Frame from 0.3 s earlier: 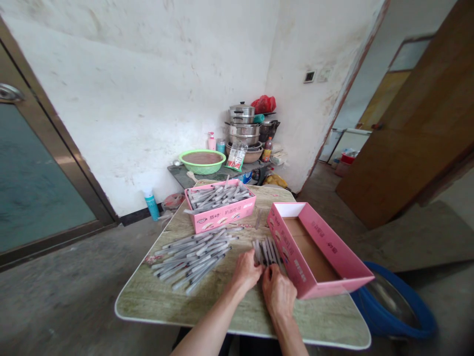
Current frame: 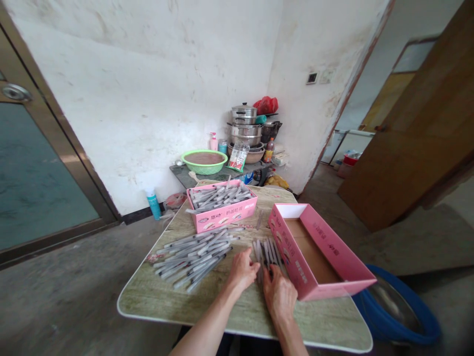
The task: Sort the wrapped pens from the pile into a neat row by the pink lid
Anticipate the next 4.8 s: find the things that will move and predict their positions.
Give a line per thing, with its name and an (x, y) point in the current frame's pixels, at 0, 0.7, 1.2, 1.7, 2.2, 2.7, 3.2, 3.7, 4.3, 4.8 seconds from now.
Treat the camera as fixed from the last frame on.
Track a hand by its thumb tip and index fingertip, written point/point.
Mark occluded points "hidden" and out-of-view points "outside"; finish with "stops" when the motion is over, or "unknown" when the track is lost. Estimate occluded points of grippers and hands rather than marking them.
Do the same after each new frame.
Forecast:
translucent gray pen: hidden hidden hidden hidden (214, 254) (252, 263) (251, 251) (239, 252) stops
left hand: (259, 265)/(256, 251) (258, 268)/(259, 251) (252, 264)/(255, 249) (214, 265)/(218, 257) (219, 253)/(222, 252) (255, 264)/(260, 263) unknown
right hand: (269, 270)/(271, 270) (271, 272)/(272, 275) (271, 273)/(272, 278) (269, 273)/(270, 276) (268, 273)/(268, 277) (266, 271)/(260, 276) (269, 271)/(264, 280) (255, 276)/(251, 285) (253, 274)/(248, 280) (250, 275)/(248, 282)

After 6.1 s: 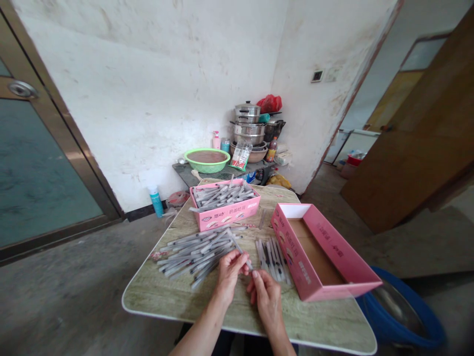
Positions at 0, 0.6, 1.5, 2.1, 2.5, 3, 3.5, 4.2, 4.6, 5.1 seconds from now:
translucent gray pen: (239, 250) (239, 252) (226, 242) (251, 257) (254, 252) (260, 257) stops
translucent gray pen: hidden hidden hidden hidden hidden hidden hidden (255, 262) (254, 250) (248, 248)
left hand: (247, 255)/(248, 258) (245, 254)/(247, 256) (235, 250)/(237, 247) (255, 265)/(252, 252) (262, 264)/(259, 254) (214, 241)/(216, 241) (213, 243)/(214, 244) (241, 260)/(243, 262) (241, 249)/(241, 243) (256, 259)/(259, 258)
right hand: (255, 273)/(250, 285) (255, 275)/(253, 277) (274, 292)/(276, 301) (279, 279)/(278, 283) (270, 269)/(272, 275) (272, 270)/(273, 270) (272, 270)/(272, 270) (273, 271)/(276, 257) (270, 275)/(268, 265) (264, 275)/(259, 267)

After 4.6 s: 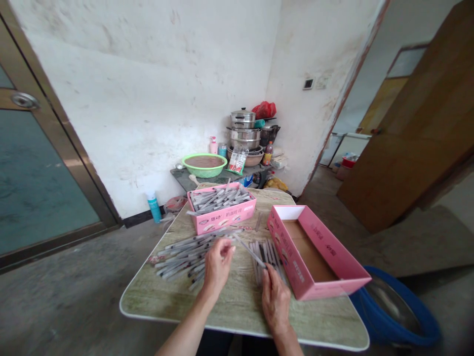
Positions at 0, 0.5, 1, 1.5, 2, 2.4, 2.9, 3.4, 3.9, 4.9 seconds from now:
translucent gray pen: (250, 251) (244, 249) (243, 250) (244, 250) (241, 248) (240, 247) (228, 240) (243, 247) (249, 255) (251, 259)
left hand: (237, 250)/(237, 244) (252, 259)/(255, 258) (251, 259)/(254, 259) (252, 260)/(255, 260) (248, 256)/(250, 256) (251, 257)/(252, 258) (240, 246)/(239, 242) (248, 259)/(244, 246) (255, 271)/(253, 259) (219, 256)/(220, 255)
right hand: (266, 275)/(264, 266) (260, 275)/(255, 267) (259, 275)/(255, 272) (259, 275)/(257, 271) (259, 276)/(257, 273) (259, 276)/(257, 273) (261, 280)/(260, 284) (271, 275)/(271, 280) (268, 273)/(270, 273) (269, 272)/(271, 266)

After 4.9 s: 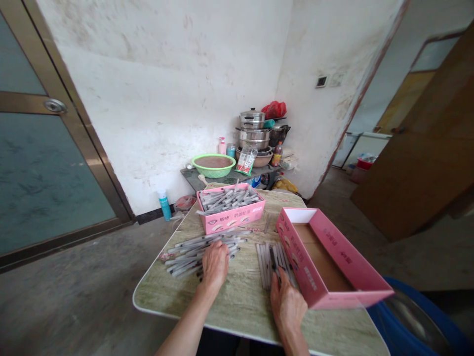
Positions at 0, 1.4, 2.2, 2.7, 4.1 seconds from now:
left hand: (228, 257)/(228, 256) (258, 260)/(260, 263) (256, 258)/(259, 261) (257, 258)/(259, 262) (252, 255)/(254, 258)
right hand: (278, 276)/(280, 271) (266, 281)/(263, 282) (265, 281)/(265, 276) (265, 281)/(263, 281) (266, 284)/(263, 283)

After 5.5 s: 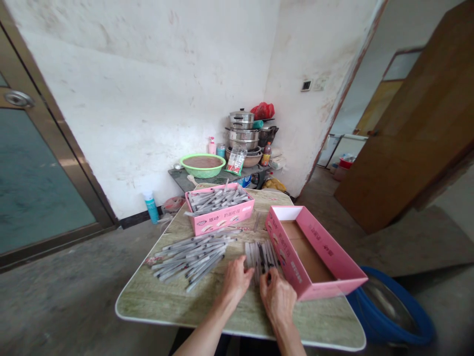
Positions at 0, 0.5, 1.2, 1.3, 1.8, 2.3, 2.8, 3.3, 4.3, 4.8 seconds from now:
translucent gray pen: hidden hidden hidden hidden (225, 257) (238, 260) (240, 256) (241, 256) hidden hidden
left hand: (253, 269)/(251, 259) (252, 267)/(248, 253) (205, 258)/(208, 257) (206, 259)/(208, 259) (224, 237)/(223, 236) (227, 243)/(227, 242) (245, 259)/(246, 250) (246, 260)/(245, 254) (236, 264)/(241, 256) (208, 241)/(212, 236)
right hand: (269, 274)/(269, 279) (263, 271)/(267, 269) (266, 273)/(267, 269) (266, 272)/(266, 269) (262, 276)/(262, 269) (254, 281)/(251, 282) (256, 278)/(255, 273) (256, 278)/(253, 275) (264, 241)/(265, 248) (259, 241)/(261, 239)

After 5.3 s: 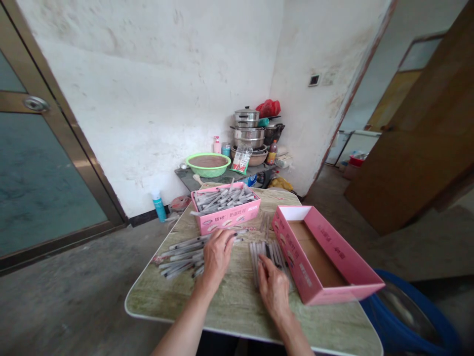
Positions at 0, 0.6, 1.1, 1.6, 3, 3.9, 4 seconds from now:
translucent gray pen: (230, 235) (239, 301) (246, 257) (241, 250) stops
left hand: (232, 238)/(237, 235) (259, 273)/(257, 268) (252, 262)/(257, 257) (246, 255)/(250, 257) (245, 253)/(248, 256) stops
right hand: (262, 264)/(259, 256) (262, 269)/(256, 273) (271, 265)/(267, 278) (261, 272)/(257, 282) (256, 273)/(253, 273) stops

